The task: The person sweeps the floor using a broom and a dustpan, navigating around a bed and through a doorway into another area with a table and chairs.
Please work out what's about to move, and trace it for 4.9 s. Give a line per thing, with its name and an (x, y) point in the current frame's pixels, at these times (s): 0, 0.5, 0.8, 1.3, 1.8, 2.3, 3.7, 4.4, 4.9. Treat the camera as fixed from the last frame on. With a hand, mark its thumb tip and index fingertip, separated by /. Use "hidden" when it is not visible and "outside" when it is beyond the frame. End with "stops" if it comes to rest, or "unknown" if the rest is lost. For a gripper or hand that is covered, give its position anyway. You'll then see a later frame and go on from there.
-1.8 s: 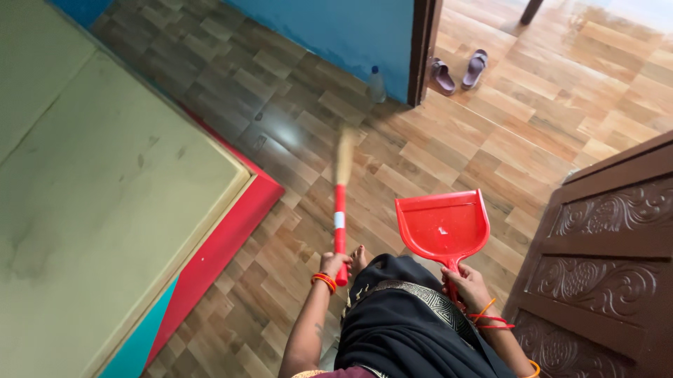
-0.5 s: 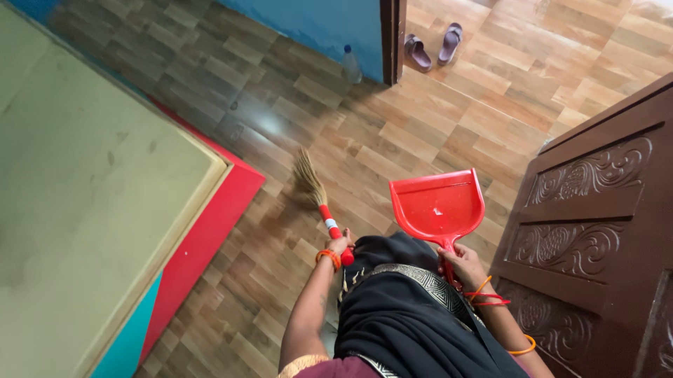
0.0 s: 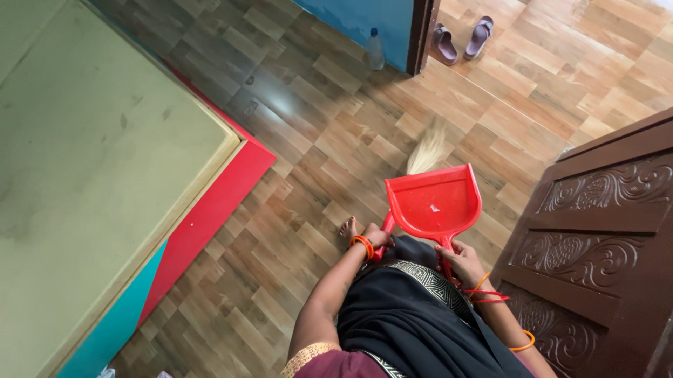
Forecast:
grass broom with red handle: (391, 216) (302, 165) (311, 165) (297, 132) (306, 132) (305, 102) (278, 105) (230, 93) (259, 58)
red plastic dustpan: (433, 205) (414, 201) (402, 178) (353, 144) (351, 114) (351, 87) (274, 53) (269, 44) outside
left hand: (392, 244)/(385, 244) (327, 204)/(324, 207) (333, 201)/(329, 202) (310, 186)/(307, 187) (330, 156)/(331, 160) (331, 158)/(325, 159) (291, 129)/(290, 133) (264, 108)/(262, 118) (272, 78)/(271, 88)
right hand: (437, 247)/(437, 249) (417, 238)/(418, 242) (404, 212)/(403, 217) (364, 180)/(364, 185) (367, 140)/(369, 148) (376, 109)/(377, 116) (290, 78)/(297, 84) (285, 65)/(291, 69) (267, 12)/(272, 15)

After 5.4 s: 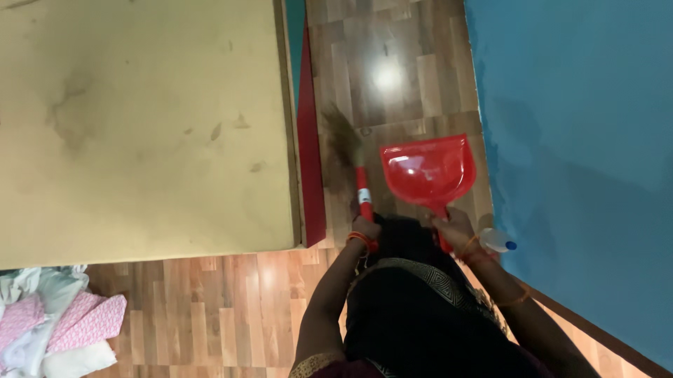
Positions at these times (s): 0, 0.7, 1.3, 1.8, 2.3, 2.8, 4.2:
grass broom with red handle: (361, 178) (320, 104) (348, 130) (315, 96) (367, 92) (335, 44) outside
red plastic dustpan: (428, 173) (396, 103) (375, 107) (371, 100) (378, 42) (411, 19) outside
left hand: (378, 226)/(369, 223) (333, 152)/(332, 154) (334, 164)/(332, 162) (330, 140)/(327, 141) (362, 124)/(357, 125) (357, 83)/(351, 85) (320, 23)/(316, 28)
right hand: (428, 215)/(428, 220) (378, 146)/(383, 143) (362, 138)/(366, 141) (365, 132)/(365, 133) (379, 80)/(382, 79) (409, 54)/(408, 56) outside

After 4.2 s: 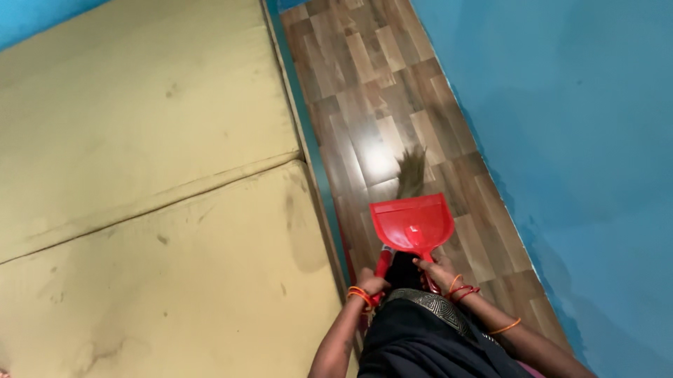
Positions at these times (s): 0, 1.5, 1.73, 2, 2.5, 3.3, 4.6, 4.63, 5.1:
grass broom with red handle: (407, 189) (367, 151) (382, 152) (351, 116) (348, 116) (333, 93) (344, 43) (342, 39) (310, 1)
red plastic dustpan: (412, 225) (425, 140) (409, 121) (392, 110) (385, 111) (369, 74) (370, 13) (370, 13) (381, 19)
left hand: (388, 285)/(381, 284) (392, 183)/(387, 181) (383, 189)/(380, 186) (348, 165)/(344, 168) (349, 166)/(346, 160) (353, 135)/(347, 138) (340, 61)/(335, 66) (338, 58)/(333, 63) (319, 34)/(316, 38)
right hand: (415, 260)/(419, 264) (434, 168)/(436, 173) (414, 151)/(415, 156) (396, 139)/(398, 147) (383, 138)/(387, 146) (376, 101)/(380, 109) (368, 39)/(370, 47) (366, 38)/(369, 48) (367, 45)/(374, 47)

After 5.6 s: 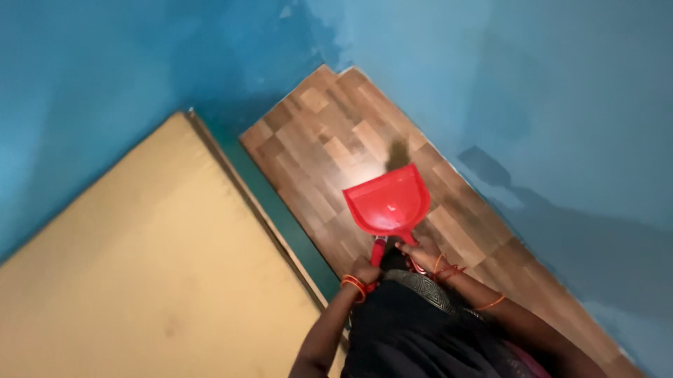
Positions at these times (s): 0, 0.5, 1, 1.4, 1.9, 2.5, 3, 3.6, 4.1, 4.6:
grass broom with red handle: (381, 239) (328, 204) (343, 198) (310, 154) (320, 151) (404, 274) (399, 241) (440, 293) (422, 235) (538, 290)
red plastic dustpan: (388, 203) (394, 202) (381, 189) (375, 202) (417, 222) (451, 264) (477, 292) (491, 297) (497, 295) (504, 332)
left hand: (377, 272)/(375, 272) (356, 254)/(356, 256) (352, 241)/(353, 247) (315, 205)/(314, 209) (332, 192)/(328, 191) (391, 288)/(400, 263) (374, 289)/(369, 283) (413, 302)/(401, 292) (384, 266)/(380, 264) (459, 303)/(455, 299)
right hand: (397, 246)/(400, 248) (410, 239)/(410, 235) (385, 225)/(389, 231) (373, 241)/(378, 248) (400, 261)/(400, 264) (430, 303)/(431, 303) (450, 331)/(452, 327) (461, 330)/(458, 330) (458, 317)/(451, 322) (460, 335)/(456, 334)

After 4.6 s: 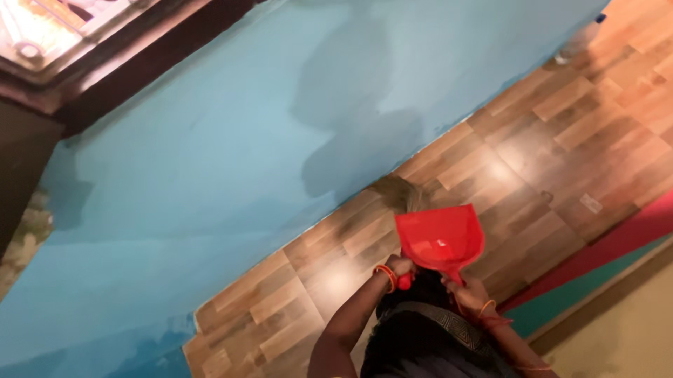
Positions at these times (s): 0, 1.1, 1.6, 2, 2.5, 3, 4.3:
grass broom with red handle: (403, 204) (466, 222) (489, 238) (598, 205) (529, 221) (597, 116) (654, 109)
red plastic dustpan: (440, 238) (522, 226) (552, 232) (572, 235) (609, 227) outside outside
left hand: (417, 270)/(414, 273) (468, 259)/(461, 258) (481, 285)/(477, 288) (528, 267)/(520, 258) (478, 217)/(474, 212) (546, 146)/(538, 142) (616, 154)/(606, 153)
right hand: (444, 279)/(445, 280) (517, 268)/(516, 273) (548, 275)/(547, 280) (566, 278)/(563, 283) (595, 260)/(590, 264) (668, 208)/(660, 214) outside

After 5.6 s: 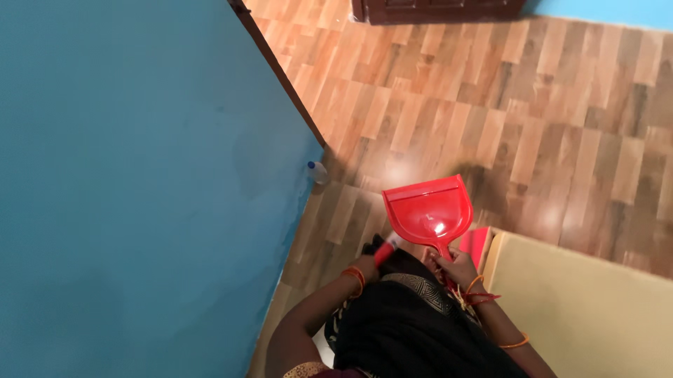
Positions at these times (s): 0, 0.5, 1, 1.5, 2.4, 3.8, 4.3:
grass broom with red handle: (395, 238) (376, 195) (421, 164) (422, 171) (405, 97) (434, 127) (440, 122)
red plastic dustpan: (429, 212) (457, 187) (469, 161) (449, 131) (424, 113) (454, 80) (469, 78)
left hand: (378, 273)/(372, 267) (368, 237)/(360, 230) (411, 201)/(407, 198) (393, 187)/(386, 181) (379, 154)/(374, 153) (433, 144)/(426, 145) (430, 143)/(420, 143)
right hand: (433, 254)/(434, 259) (464, 223)/(468, 231) (469, 197)/(470, 204) (446, 164)/(448, 173) (424, 144)/(427, 151) (468, 114)/(472, 117) (483, 111)/(486, 114)

